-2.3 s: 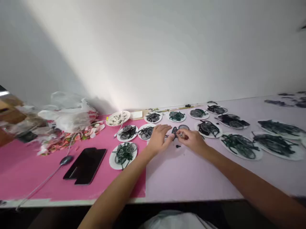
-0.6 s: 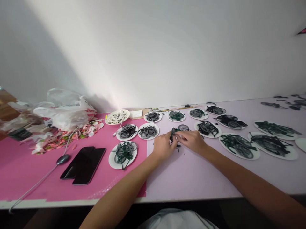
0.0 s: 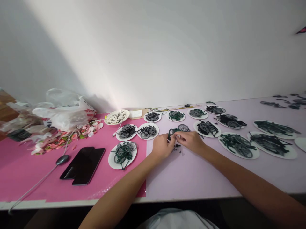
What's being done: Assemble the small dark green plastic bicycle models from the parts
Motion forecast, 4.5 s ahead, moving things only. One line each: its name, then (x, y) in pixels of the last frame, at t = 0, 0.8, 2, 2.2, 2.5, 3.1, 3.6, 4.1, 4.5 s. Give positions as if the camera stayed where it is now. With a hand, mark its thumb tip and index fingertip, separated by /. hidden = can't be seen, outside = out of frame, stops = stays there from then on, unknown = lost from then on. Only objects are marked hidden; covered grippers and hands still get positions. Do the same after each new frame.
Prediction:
left hand: (173, 136)/(171, 143) (172, 136)/(171, 143) (172, 136)/(171, 139) (173, 136)/(171, 137) (173, 136)/(172, 140) (173, 136)/(173, 137) (173, 136)/(173, 134) (174, 135)/(172, 130) (174, 134)/(173, 131)

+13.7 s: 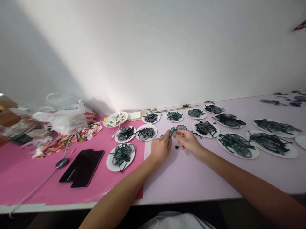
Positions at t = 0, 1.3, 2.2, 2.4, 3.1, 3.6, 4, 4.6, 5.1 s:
dark green model bicycle frame with wheel: (172, 133) (163, 132) (165, 132) (163, 131) stops
small black bicycle seat: (177, 147) (177, 147) (177, 147) (177, 147) hidden hidden hidden (169, 137) (169, 136)
left hand: (169, 139)/(170, 130) (162, 127)/(161, 129) (170, 134)/(167, 132) (169, 134)/(165, 132) (163, 131)/(162, 130) (162, 131)/(162, 130) (164, 133)/(164, 133) (165, 134)/(162, 131) (169, 136)/(163, 131)
right hand: (172, 133)/(173, 137) (179, 128)/(174, 131) (173, 134)/(174, 136) (174, 139)/(176, 141) (175, 138)/(175, 140) (173, 136)/(173, 136) (172, 137)/(176, 134) (170, 139)/(174, 137) (172, 137)/(170, 136)

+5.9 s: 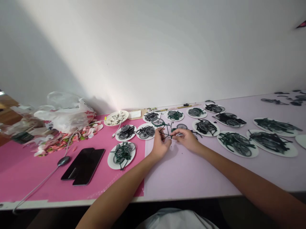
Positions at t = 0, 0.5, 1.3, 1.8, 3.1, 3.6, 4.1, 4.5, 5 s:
dark green model bicycle frame with wheel: (163, 128) (164, 129) (166, 129) (166, 129) (172, 132) (161, 128) stops
small black bicycle seat: (171, 137) (171, 137) (173, 139) (172, 141) hidden (174, 147) (172, 140) (171, 137) (170, 137)
left hand: (171, 140)/(164, 130) (171, 140)/(165, 130) (175, 142)/(166, 131) (175, 143)/(167, 133) (177, 147)/(172, 140) (168, 141)/(162, 133) (168, 142)/(163, 133) (169, 138)/(163, 133) (170, 138)/(164, 133)
right hand: (171, 137)/(171, 136) (172, 137)/(171, 136) (173, 138)/(172, 138) (172, 140)/(173, 141) (172, 143)/(173, 142) (174, 152)/(173, 148) (173, 141)/(173, 142) (172, 137)/(172, 137) (171, 138)/(171, 137)

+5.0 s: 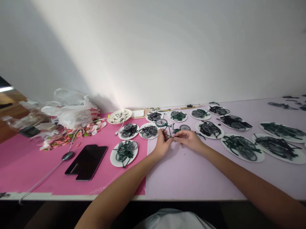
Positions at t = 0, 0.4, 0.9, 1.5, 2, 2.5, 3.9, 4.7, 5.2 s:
dark green model bicycle frame with wheel: (165, 128) (166, 128) (166, 128) (167, 128) (167, 128) (168, 129) (170, 129) stops
small black bicycle seat: (173, 137) (173, 137) (173, 138) (174, 139) (175, 139) (175, 139) (176, 141) stops
left hand: (173, 138)/(166, 133) (172, 141)/(167, 133) (173, 141)/(167, 133) (174, 143)/(168, 133) (177, 142)/(169, 133) (178, 145)/(171, 135) (180, 145)/(171, 135) (178, 147)/(172, 137) (177, 145)/(171, 137)
right hand: (174, 139)/(174, 137) (173, 139)/(175, 138) (174, 139)/(175, 138) (174, 140)/(175, 138) (174, 139)/(176, 138) (175, 140)/(178, 138) (176, 141)/(177, 140) stops

